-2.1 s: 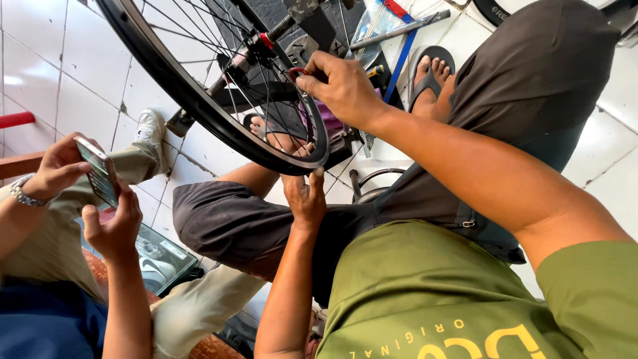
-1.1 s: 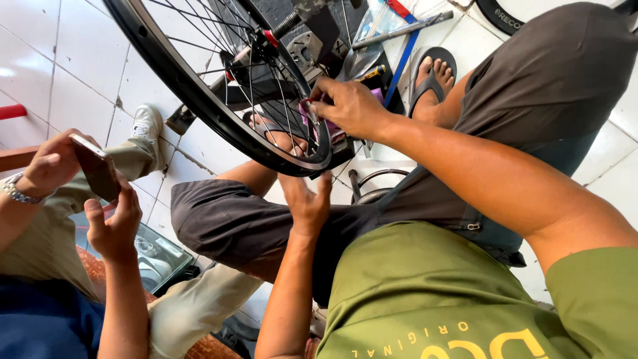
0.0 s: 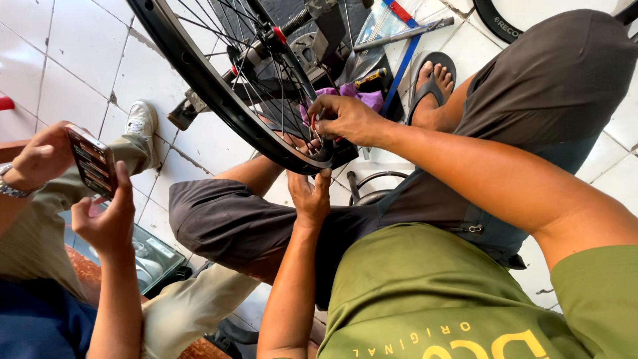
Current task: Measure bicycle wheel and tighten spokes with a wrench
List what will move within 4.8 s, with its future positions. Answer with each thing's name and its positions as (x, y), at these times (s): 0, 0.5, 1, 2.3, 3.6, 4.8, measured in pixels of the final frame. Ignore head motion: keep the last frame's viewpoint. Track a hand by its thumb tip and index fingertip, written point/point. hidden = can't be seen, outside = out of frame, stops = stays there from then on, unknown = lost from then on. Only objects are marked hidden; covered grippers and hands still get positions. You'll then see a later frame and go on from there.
small red spoke wrench: (313, 122) (309, 125) (309, 122) (314, 122) (308, 128) (319, 82)
right hand: (312, 126)/(307, 114) (304, 129)/(305, 124) (310, 132)/(318, 127) (320, 125)/(315, 124) (316, 127)/(308, 121) (324, 84)/(322, 85)

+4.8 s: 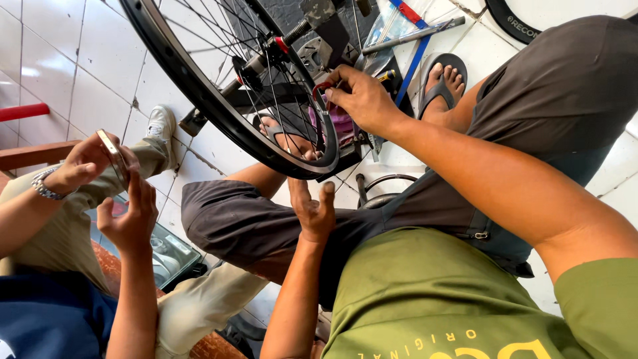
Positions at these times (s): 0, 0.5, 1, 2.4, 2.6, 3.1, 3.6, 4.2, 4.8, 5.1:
small red spoke wrench: (321, 90) (314, 117) (316, 123) stops
left hand: (324, 181)/(311, 156) (333, 162)/(323, 140) (333, 168)/(322, 147) (332, 170)/(321, 144) (332, 170)/(321, 143) (333, 171)/(320, 146) (333, 168)/(322, 152) (335, 170)/(326, 150) (336, 170)/(320, 145) (336, 168)/(322, 145)
right hand: (326, 92)/(325, 92) (320, 120)/(317, 114) (320, 124)/(315, 118) (312, 125)/(315, 120) (312, 122)/(314, 119) (307, 128)/(319, 126) (308, 126)/(329, 132) (318, 127)/(327, 126) (319, 128)/(317, 128) (309, 129)/(321, 127)

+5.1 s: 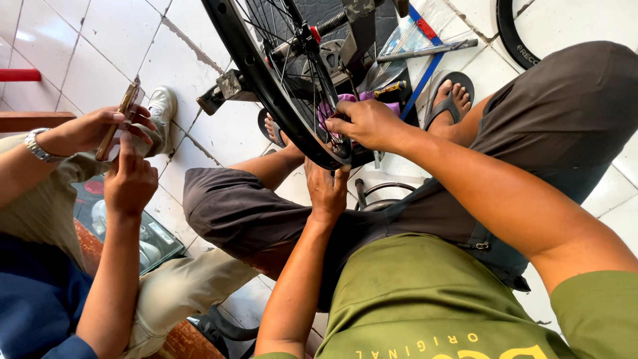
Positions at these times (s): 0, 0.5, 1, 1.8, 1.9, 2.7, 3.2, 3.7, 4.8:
small red spoke wrench: (332, 121) (331, 120) (343, 77) (342, 100) (335, 111) (331, 121) stops
left hand: (350, 164)/(337, 142) (348, 166)/(338, 145) (339, 167)/(337, 146) (344, 174)/(319, 144) (352, 168)/(326, 142) (348, 169)/(334, 139) (349, 170)/(339, 149) stops
right hand: (327, 124)/(337, 124) (328, 125)/(339, 125) (346, 81)/(342, 81) (344, 104)/(343, 102) (340, 112)/(339, 111) (336, 122)/(330, 113) (324, 127)/(338, 127) (323, 124)/(340, 132) (324, 127)/(335, 126)

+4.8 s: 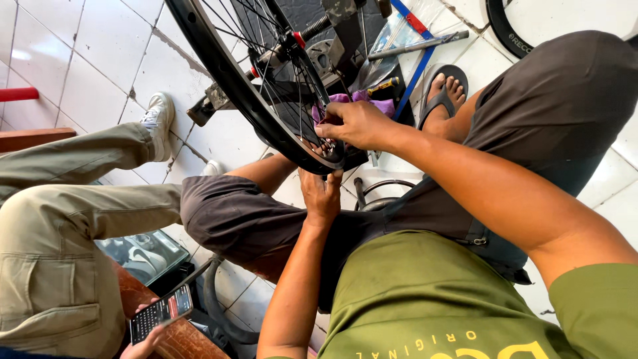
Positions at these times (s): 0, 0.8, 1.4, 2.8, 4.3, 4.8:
black spoked bicycle wheel: (270, 60) (269, 58) (271, 59) (267, 59) (270, 57) (282, 48)
small red spoke wrench: (322, 125) (325, 120) (326, 123) (339, 70) (339, 80) (382, 114)
left hand: (342, 172)/(328, 148) (343, 169)/(330, 147) (343, 170)/(326, 142) (333, 172)/(333, 153) (312, 116)/(316, 108) (318, 112)/(320, 105)
right hand: (315, 130)/(327, 127) (325, 124)/(330, 122) (328, 127)/(327, 125) (333, 77)/(346, 87) (336, 87)/(349, 95) (371, 106)/(374, 96)

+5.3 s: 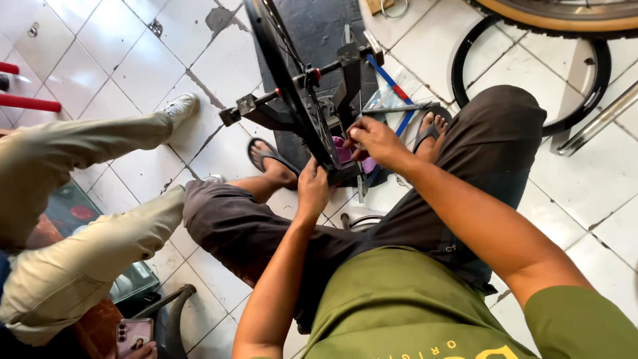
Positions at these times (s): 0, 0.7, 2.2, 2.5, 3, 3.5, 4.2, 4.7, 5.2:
small red spoke wrench: (349, 136) (321, 133) (327, 140) (324, 143) (323, 143) (331, 135) (317, 145) (322, 151) (324, 146)
left hand: (322, 162)/(322, 149) (347, 167)/(333, 163) (345, 172)/(330, 162) (344, 171)/(327, 159) (345, 169)/(326, 152) (342, 170)/(324, 160) (345, 171)/(330, 156) stops
right hand: (349, 128)/(346, 130) (320, 130)/(320, 138) (330, 140)/(325, 135) (328, 143)/(324, 133) (323, 144)/(321, 142) (319, 144)/(324, 137) (312, 144)/(317, 147) (318, 145)/(327, 141) (318, 147)/(326, 142)

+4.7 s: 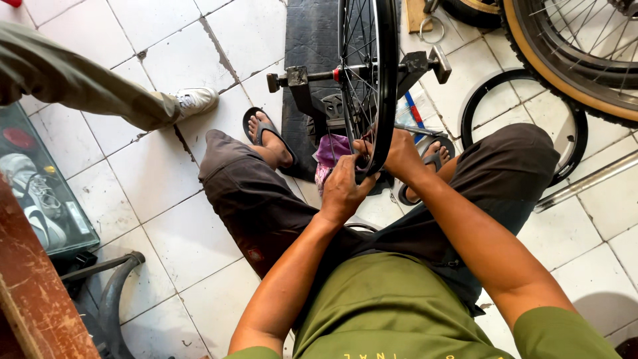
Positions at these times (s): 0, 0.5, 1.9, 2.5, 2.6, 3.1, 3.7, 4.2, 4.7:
black spoked bicycle wheel: (367, 74) (365, 75) (363, 73) (364, 76) (365, 75) (372, 91) stops
left hand: (376, 174)/(362, 155) (376, 174)/(364, 158) (373, 174)/(361, 157) (374, 174)/(362, 156) (374, 173)/(363, 154) (378, 161)/(373, 140) (371, 167)/(366, 149) (370, 171)/(360, 161) (368, 166)/(363, 158)
right hand: (358, 140)/(366, 139) (358, 143)/(364, 139) (354, 143)/(364, 141) (354, 142)/(363, 142) (356, 141)/(363, 140) (398, 152)/(392, 151) (372, 179)/(372, 165) stops

